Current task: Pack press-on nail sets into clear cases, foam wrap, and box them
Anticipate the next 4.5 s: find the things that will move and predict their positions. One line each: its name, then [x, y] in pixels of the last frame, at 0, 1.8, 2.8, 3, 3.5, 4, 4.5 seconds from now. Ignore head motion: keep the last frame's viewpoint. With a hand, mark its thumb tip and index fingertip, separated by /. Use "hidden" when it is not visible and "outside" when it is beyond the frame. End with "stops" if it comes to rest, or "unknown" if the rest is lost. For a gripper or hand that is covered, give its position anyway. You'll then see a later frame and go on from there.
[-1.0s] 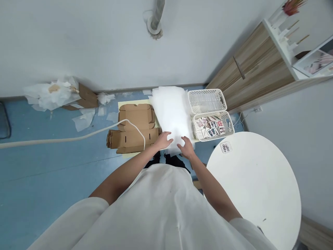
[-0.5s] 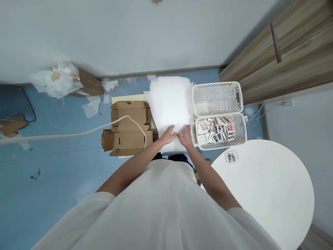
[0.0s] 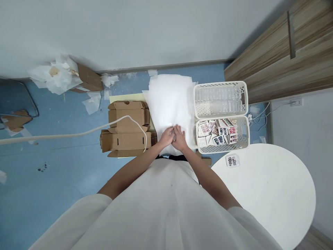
white foam wrap sheet: [172, 139] [201, 171] [219, 191] [217, 191] [220, 192] stops
left hand: [174, 133]/[177, 127] [199, 172]/[203, 159] [215, 199]/[221, 196] [210, 200]/[214, 198] [210, 199]/[216, 195] [220, 173]/[226, 163] [219, 162]/[227, 153]
right hand: [172, 140]/[173, 127] [219, 215]/[218, 205] [208, 221]/[214, 216] [207, 218]/[212, 213] [211, 218]/[216, 214] [219, 190]/[225, 186] [218, 169]/[228, 163]

